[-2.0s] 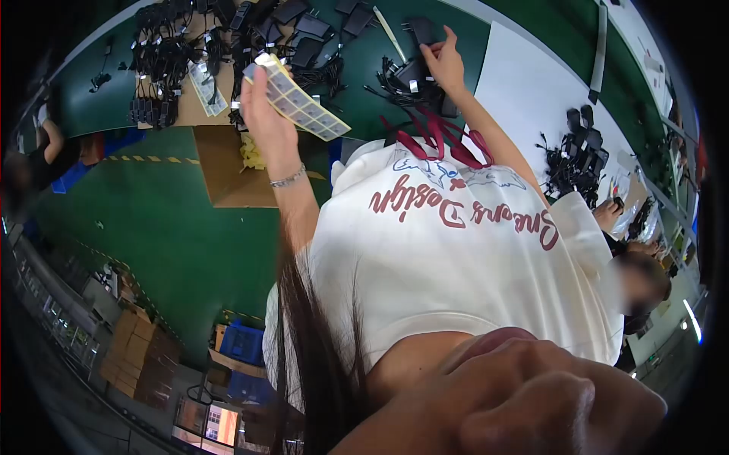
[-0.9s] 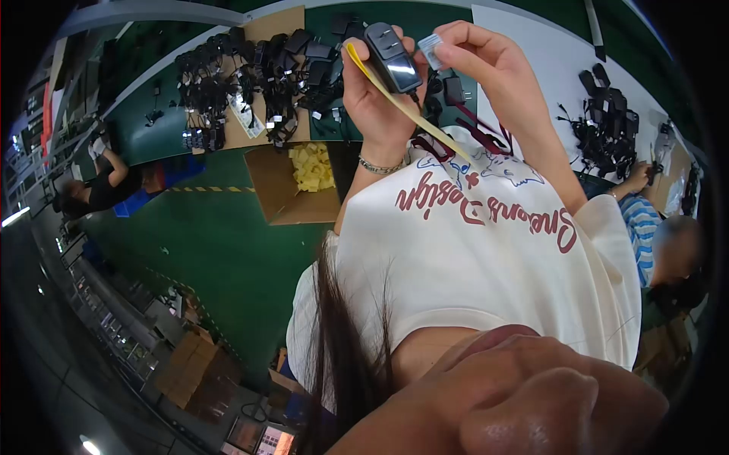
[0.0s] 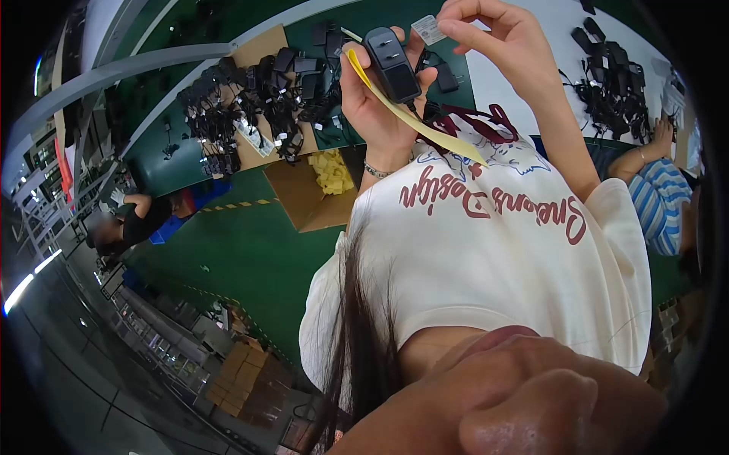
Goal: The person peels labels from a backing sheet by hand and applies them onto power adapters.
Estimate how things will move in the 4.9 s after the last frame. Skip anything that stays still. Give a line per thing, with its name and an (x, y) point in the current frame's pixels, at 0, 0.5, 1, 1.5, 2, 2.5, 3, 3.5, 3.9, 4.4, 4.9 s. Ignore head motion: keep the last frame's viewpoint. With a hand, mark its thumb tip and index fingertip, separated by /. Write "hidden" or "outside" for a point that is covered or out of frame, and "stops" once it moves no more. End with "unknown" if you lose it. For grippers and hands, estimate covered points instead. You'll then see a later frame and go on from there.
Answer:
yellow label backing sheet: (408, 117) (410, 99) (416, 90) (415, 91) (417, 94) (416, 98) (417, 104) (402, 100) (416, 102) (465, 74) (418, 58)
black power adapter: (392, 65) (389, 46) (394, 34) (390, 33) (390, 34) (388, 38) (386, 39) (382, 31) (406, 28) (540, 44) (545, 40)
small silver label: (429, 30) (414, 60) (414, 54) (410, 52) (411, 54) (409, 56) (410, 58) (399, 54) (415, 51) hidden hidden
left hand: (334, 58)/(357, 63) (330, 53)/(362, 57) (335, 54)/(368, 66) (331, 41)/(367, 47) (335, 49)/(368, 48) (337, 51)/(370, 50) (338, 55)/(370, 44) (338, 28)/(377, 29) (350, 30)/(386, 15) (445, 28)/(451, 29) (410, 30)/(404, 40)
right hand: (443, 26)/(442, 21) (427, 58)/(427, 65) (424, 48)/(424, 56) (415, 44)/(419, 48) (421, 50)/(423, 55) (420, 52)/(421, 55) (418, 57)/(420, 59) (426, 37)/(425, 39) (448, 83)/(442, 58) (533, 51)/(540, 51) (423, 15)/(421, 13)

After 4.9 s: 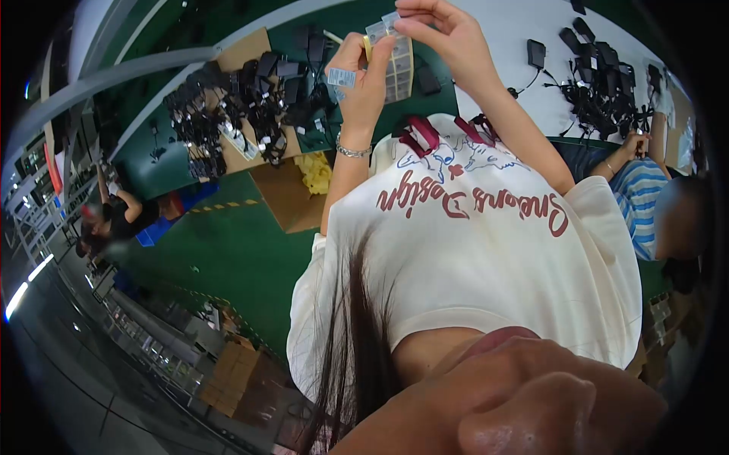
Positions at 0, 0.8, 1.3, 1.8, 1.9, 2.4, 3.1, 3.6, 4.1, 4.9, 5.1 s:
yellow label backing sheet: (396, 66) (366, 84) (389, 86) (376, 94) (375, 94) (378, 89) (376, 94) (377, 96) (376, 97) (376, 98) (384, 96)
black power adapter: hidden (429, 55) (413, 29) (380, 24) (374, 23) (380, 22) (377, 23) (375, 25) (375, 26) (383, 31) (396, 28)
small silver label: (392, 23) (412, 51) (426, 74) (400, 31) (389, 35) (397, 33) (393, 35) (393, 34) (393, 35) (395, 50) (404, 44)
left hand: (389, 38)/(383, 47) (351, 32)/(362, 32) (371, 25)/(414, 18) (316, 38)/(341, 12) (313, 37)/(341, 9) (317, 34)/(346, 7) (314, 33)/(350, 14) (320, 45)/(342, 20) (322, 48)/(346, 22) (335, 41)/(372, 26) (345, 30)/(379, 21)
right hand: (402, 22)/(401, 20) (433, 67)/(422, 33) (452, 60)/(435, 64) (412, 26)/(399, 23) (415, 37)/(410, 34) (395, 22)/(396, 19) (421, 42)/(419, 41) (415, 39)/(417, 38) (398, 29)/(404, 30) (412, 32)/(420, 5) (420, 64)/(412, 40)

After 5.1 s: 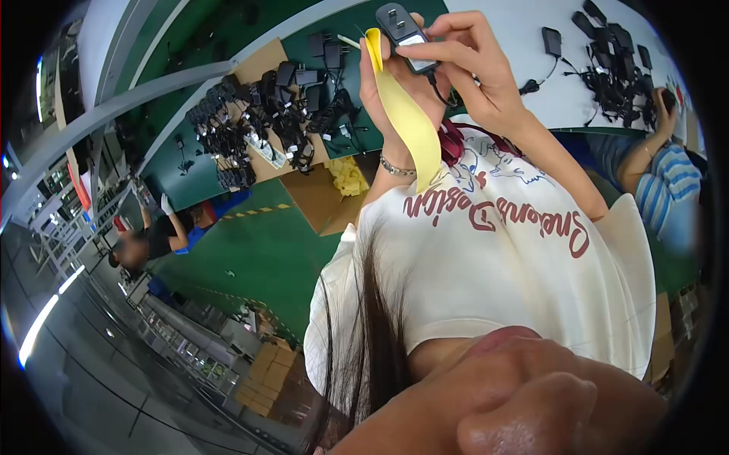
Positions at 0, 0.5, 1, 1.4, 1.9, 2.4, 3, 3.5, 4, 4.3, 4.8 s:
yellow label backing sheet: (402, 111) (462, 83) (411, 56) (357, 85) (293, 27) (354, 98) (364, 103) stops
black power adapter: (407, 39) (522, 40) (528, 50) stops
black power adapter: hidden hidden hidden outside (285, 12) (354, 52) (362, 55) (358, 56) stops
small silver label: hidden hidden (385, 15) outside outside (369, 61) (377, 70) (375, 71) (374, 69) (355, 76) (351, 83)
left hand: (353, 43)/(388, 31) (445, 36)/(450, 33) (403, 31)/(397, 36) (335, 72)/(344, 68) (270, 41)/(276, 13) (295, 74)/(321, 37) (304, 76)/(331, 40) (303, 78)/(329, 43) stops
right hand: (437, 73)/(426, 48) (519, 45)/(536, 34) (397, 16)/(396, 12) outside (301, 12)/outside (373, 57)/(380, 66) (384, 64)/(390, 68) (382, 65)/(390, 68) (382, 61)/(386, 68) (359, 70)/(365, 69) (370, 83)/(374, 82)

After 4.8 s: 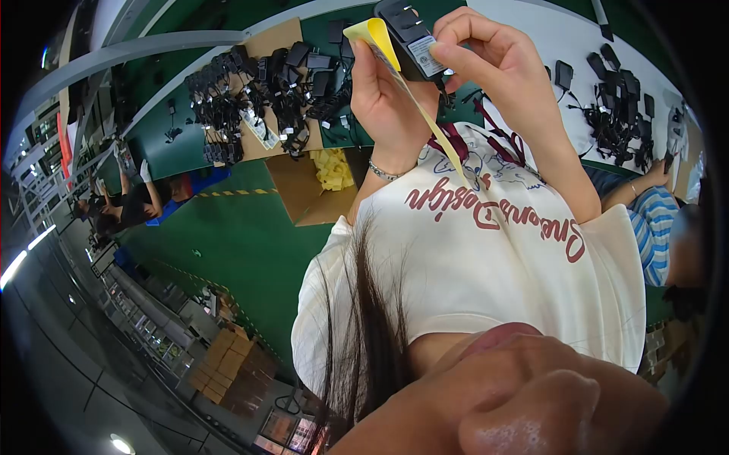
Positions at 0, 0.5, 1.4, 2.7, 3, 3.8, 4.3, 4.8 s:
yellow label backing sheet: (404, 85) (404, 85) (403, 95) (402, 114) (404, 113) (483, 54) (474, 75) (453, 69)
black power adapter: (411, 40) (409, 39) (403, 42) (415, 42) (418, 42) (551, 57) (562, 64) (562, 64)
small silver label: hidden hidden hidden hidden hidden hidden (478, 32) (453, 31)
left hand: (349, 48)/(387, 16) (348, 47)/(386, 17) (344, 56)/(378, 31) (364, 23)/(380, 31) (359, 21)/(380, 39) (479, 24)/(472, 12) (471, 29)/(462, 36) (444, 36)/(431, 51)
right hand: (450, 60)/(448, 62) (467, 84)/(464, 79) (445, 75)/(449, 72) (477, 58)/(475, 57) (464, 96)/(459, 80) (542, 61)/(558, 59) (480, 47)/(471, 37) (466, 34)/(461, 22)

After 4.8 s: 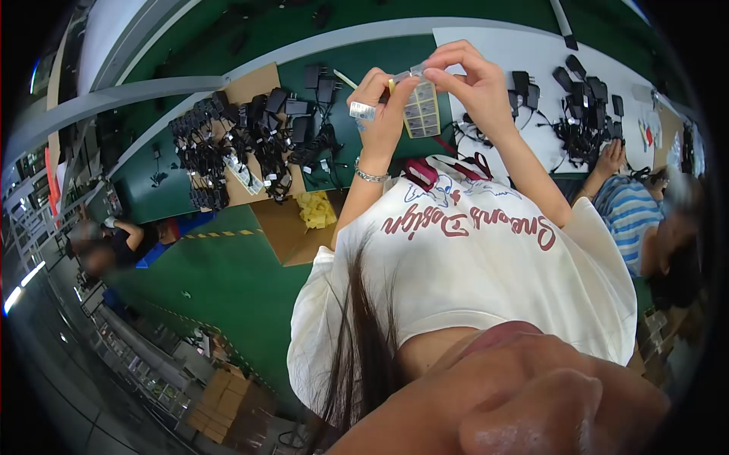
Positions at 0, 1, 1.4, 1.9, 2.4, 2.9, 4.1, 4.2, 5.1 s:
yellow label backing sheet: (420, 106) (415, 79) (381, 126) (389, 128) (389, 128) (392, 128) (385, 140) (382, 142) (462, 113)
black power adapter: hidden (385, 35) (383, 81) (398, 77) (398, 80) (400, 80) (409, 87) (411, 86) (502, 81)
small silver label: (418, 71) outside (411, 91) (413, 89) (412, 92) (414, 94) (416, 105) (415, 99) hidden
left hand: (410, 76)/(399, 91) (366, 61)/(383, 41) (330, 85)/(360, 69) (347, 81)/(373, 68) (343, 83)/(370, 72) (347, 85)/(375, 78) (355, 80)/(376, 89) (358, 77)/(377, 88) (460, 86)/(461, 82)
right hand: (429, 72)/(425, 61) (412, 48)/outside (423, 80)/(414, 83) (411, 78)/(414, 87) (410, 80)/(412, 89) (412, 84)/(416, 86) (434, 93)/(432, 89) (442, 104)/(436, 100) (496, 84)/(512, 79)

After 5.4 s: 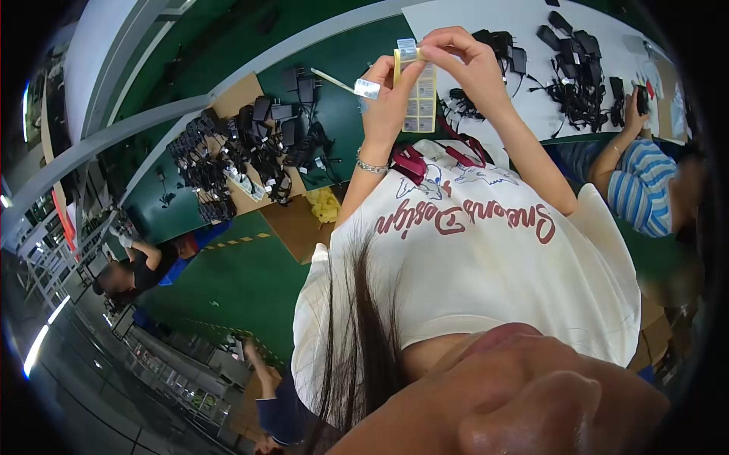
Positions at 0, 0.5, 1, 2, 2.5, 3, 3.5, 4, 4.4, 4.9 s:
yellow label backing sheet: (417, 92) (388, 97) (357, 58) (348, 123) (345, 122) (348, 120) (346, 120) (341, 129) (402, 85) (420, 83)
black power adapter: hidden outside (327, 22) (333, 85) (331, 84) (334, 80) (332, 87) (334, 84) (409, 51) (476, 36)
small silver label: (408, 50) hidden hidden (350, 93) (347, 93) (346, 93) (351, 95) (349, 101) (420, 61) hidden
left hand: (419, 64)/(414, 65) (376, 66)/(380, 76) (326, 49)/(329, 33) (278, 116)/(299, 114) (272, 107)/(293, 95) (283, 104)/(303, 89) (283, 117)/(296, 98) (288, 87)/(307, 77) (362, 49)/(383, 36) (413, 56)/(402, 44)
right hand: (428, 54)/(422, 46) outside (345, 26)/outside (347, 82)/(352, 86) (344, 83)/(351, 86) (332, 80)/(340, 75) (357, 93)/(366, 91) (369, 102)/(355, 76) (412, 84)/(420, 56) (479, 45)/(494, 33)

